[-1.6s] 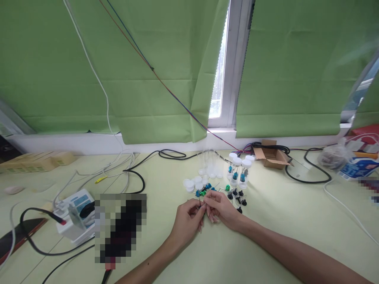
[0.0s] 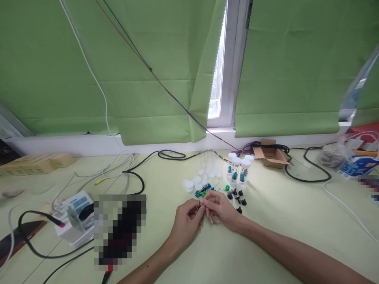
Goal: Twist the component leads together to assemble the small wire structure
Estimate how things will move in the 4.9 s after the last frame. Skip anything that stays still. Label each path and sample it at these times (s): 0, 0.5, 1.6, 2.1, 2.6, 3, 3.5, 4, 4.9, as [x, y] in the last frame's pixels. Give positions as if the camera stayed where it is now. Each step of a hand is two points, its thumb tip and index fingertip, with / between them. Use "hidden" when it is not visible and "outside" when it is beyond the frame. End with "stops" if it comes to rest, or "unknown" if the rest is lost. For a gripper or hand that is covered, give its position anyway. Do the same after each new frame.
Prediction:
left hand: [206, 206]/[208, 215] [205, 205]/[207, 214] [203, 202]/[203, 208] [202, 202]/[203, 207] [202, 200]/[202, 205] [202, 199]/[201, 206] [204, 203]/[204, 208] [202, 202]/[204, 206] [201, 203]/[206, 202]
right hand: [203, 200]/[205, 204] [204, 197]/[207, 205] [205, 192]/[207, 203] [206, 192]/[209, 203] [208, 190]/[208, 196] [209, 191]/[206, 193] [209, 192]/[211, 199] [207, 193]/[206, 193] [208, 192]/[210, 197]

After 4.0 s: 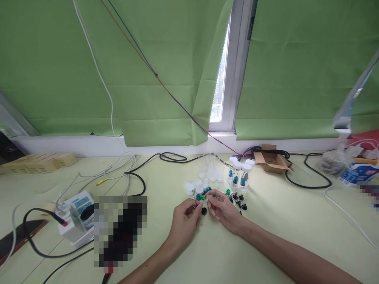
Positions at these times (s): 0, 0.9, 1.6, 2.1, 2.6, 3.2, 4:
right hand: [209, 196]/[208, 196] [210, 195]/[211, 201] [209, 194]/[213, 203] [209, 194]/[214, 205] [208, 195]/[214, 206] [209, 193]/[210, 209] [208, 193]/[212, 210]

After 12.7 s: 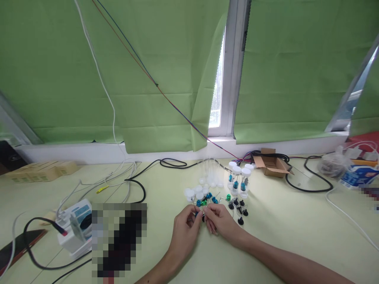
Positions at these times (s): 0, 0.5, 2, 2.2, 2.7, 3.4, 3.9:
blue component with thin wire leads: [196, 214] [196, 214] [195, 211] [194, 210] [193, 209] stops
left hand: [202, 212]/[202, 218] [202, 211]/[201, 216] [194, 204]/[194, 211] [193, 203]/[193, 210] [193, 202]/[193, 209] stops
right hand: [203, 207]/[207, 221] [203, 208]/[208, 222] [206, 223]/[205, 229] [206, 223]/[204, 228] [207, 223]/[203, 225] [207, 213]/[201, 209] [205, 216]/[200, 205]

